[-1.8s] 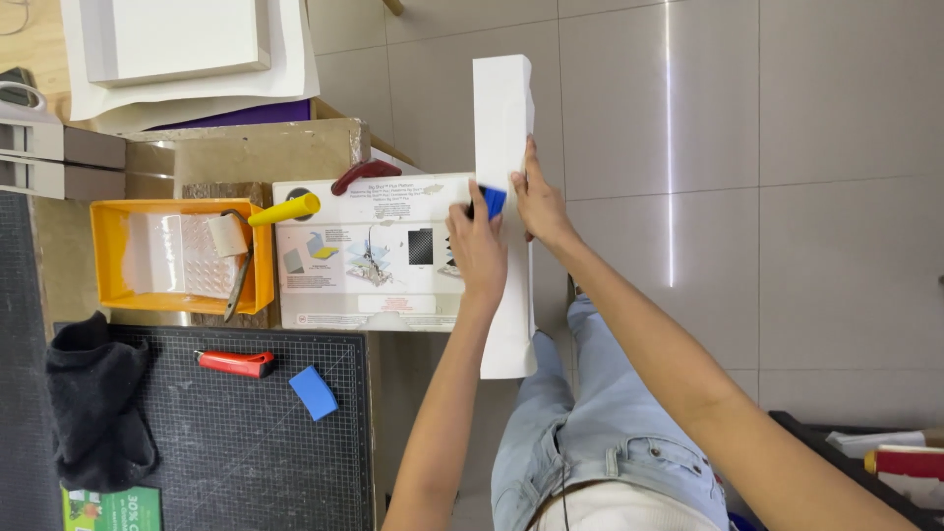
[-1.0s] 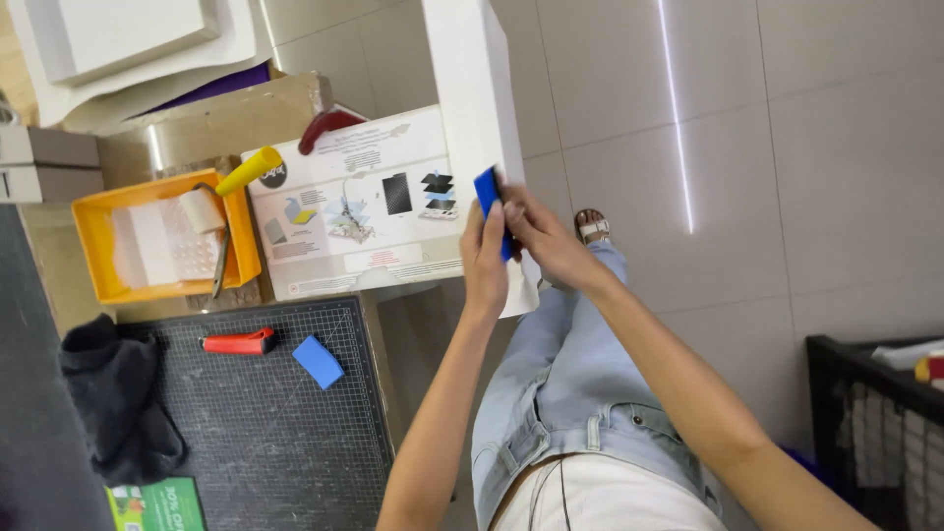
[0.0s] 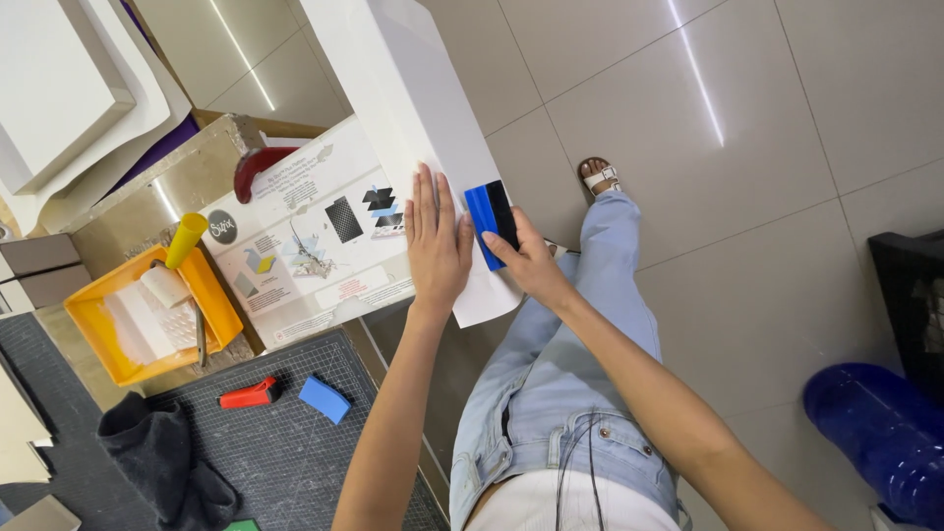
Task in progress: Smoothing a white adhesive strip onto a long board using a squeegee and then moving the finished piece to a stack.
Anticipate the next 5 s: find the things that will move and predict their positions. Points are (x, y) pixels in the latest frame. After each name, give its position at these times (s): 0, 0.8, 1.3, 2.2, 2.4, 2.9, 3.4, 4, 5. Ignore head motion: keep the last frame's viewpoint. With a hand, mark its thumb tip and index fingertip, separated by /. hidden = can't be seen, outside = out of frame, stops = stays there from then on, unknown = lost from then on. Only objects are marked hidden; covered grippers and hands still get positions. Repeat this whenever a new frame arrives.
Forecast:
blue and black squeegee: (491, 224) (477, 206) (462, 174) (426, 93) (418, 71) outside outside outside (440, 176)
white paper-wrapped box tray: (416, 140) (413, 144) (411, 143) (404, 121) (401, 127) (404, 131) (404, 128) (403, 128) (400, 154)
left hand: (468, 215)/(444, 174) (460, 213)/(439, 174) (459, 212)/(439, 173) (468, 212)/(439, 173) (470, 211)/(439, 173) (467, 212)/(440, 174) (460, 207)/(435, 173) (466, 211)/(433, 174) (490, 271)/(427, 228)
right hand: (479, 227)/(480, 223) (469, 209)/(474, 202) (456, 181)/(461, 170) (419, 102)/(426, 92) (408, 78)/(415, 69) (371, 7)/outside outside outside (461, 191)/(433, 186)

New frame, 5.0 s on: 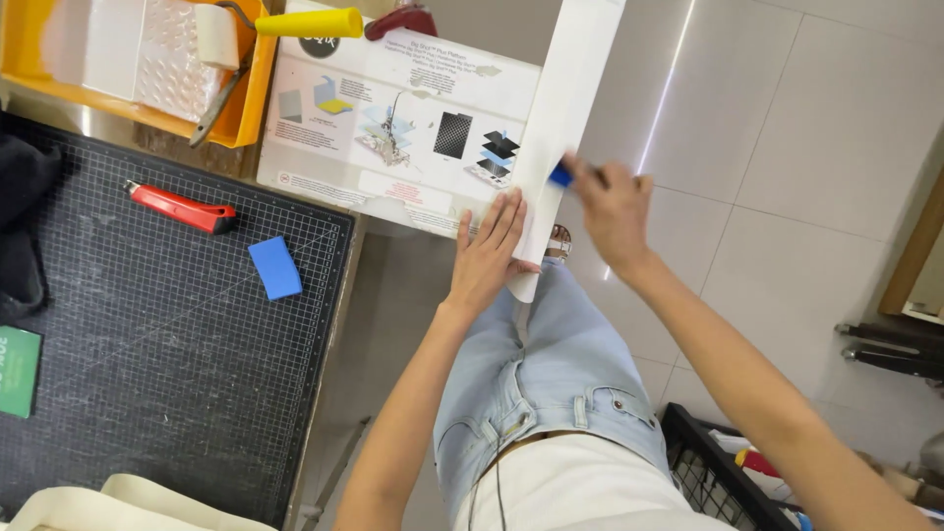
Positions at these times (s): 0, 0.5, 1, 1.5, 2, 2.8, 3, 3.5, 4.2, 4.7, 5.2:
blue and black squeegee: (572, 174) (541, 243) (576, 139) (550, 187) (601, 167) (586, 61) (593, 72) (588, 63) (593, 87) (571, 85) (617, 42)
white paper-wrapped box tray: (558, 133) (563, 109) (566, 127) (546, 162) (539, 206) (531, 210) (533, 211) (533, 211) (539, 222) (538, 223) (565, 202)
left hand: (543, 271)/(527, 202) (541, 272)/(514, 199) (540, 274)/(507, 202) (516, 204)/(522, 157) (587, 134)/(598, 37) (580, 142)/(568, 22) (581, 143)/(569, 23) (580, 145)/(565, 20) (586, 149)/(564, 23) (584, 148)/(558, 25) (560, 183)/(494, 100)
right hand: (574, 197)/(562, 177) (553, 240)/(535, 229) (586, 146)/(570, 129) (560, 141)/(562, 176) (590, 171)/(602, 154) (590, 71)/(596, 58) (589, 76)/(594, 66) (592, 80)/(584, 65) (593, 96)/(587, 82) (570, 92)/(561, 78) (604, 56)/(603, 27)

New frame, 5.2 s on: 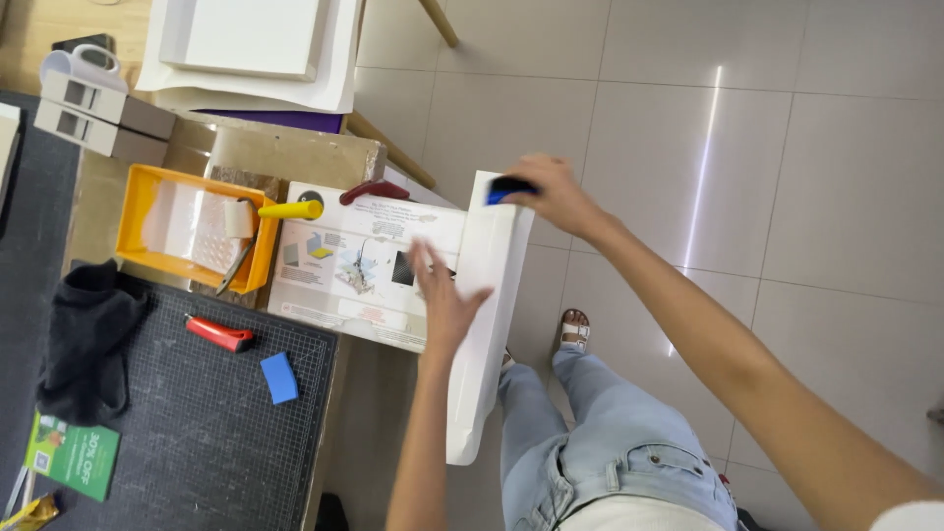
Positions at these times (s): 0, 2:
blue and black squeegee: (510, 190) (170, 481)
white paper-wrapped box tray: (487, 314) outside
left hand: (494, 295)/(426, 238) outside
right hand: (501, 201)/(499, 181) outside

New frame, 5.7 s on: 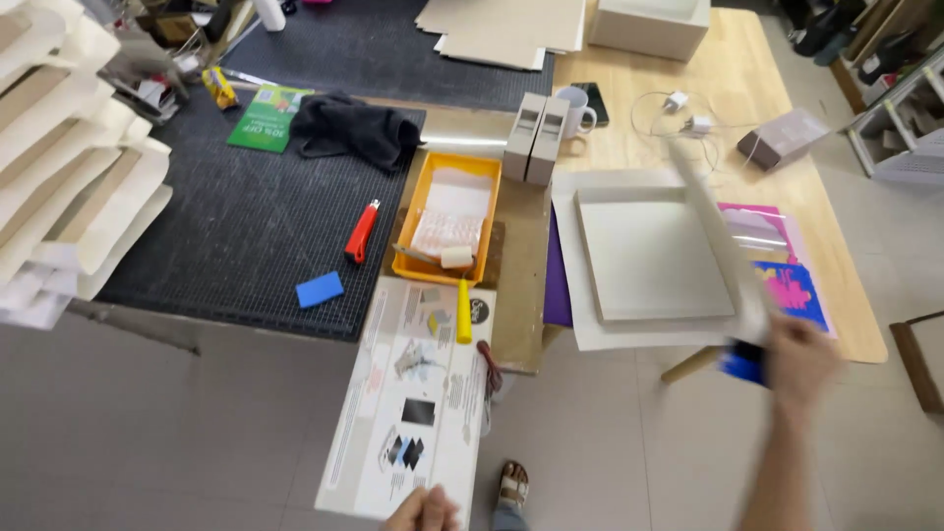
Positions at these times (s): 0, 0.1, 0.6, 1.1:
blue and black squeegee: (748, 363) (865, 467) outside outside
white box tray with flat paper border: (718, 243) (805, 295) outside outside
left hand: (452, 491)/(462, 499) (467, 513)/(471, 504) outside outside/(389, 525)
right hand: (774, 324)/(775, 327) (876, 400)/(854, 410) outside outside

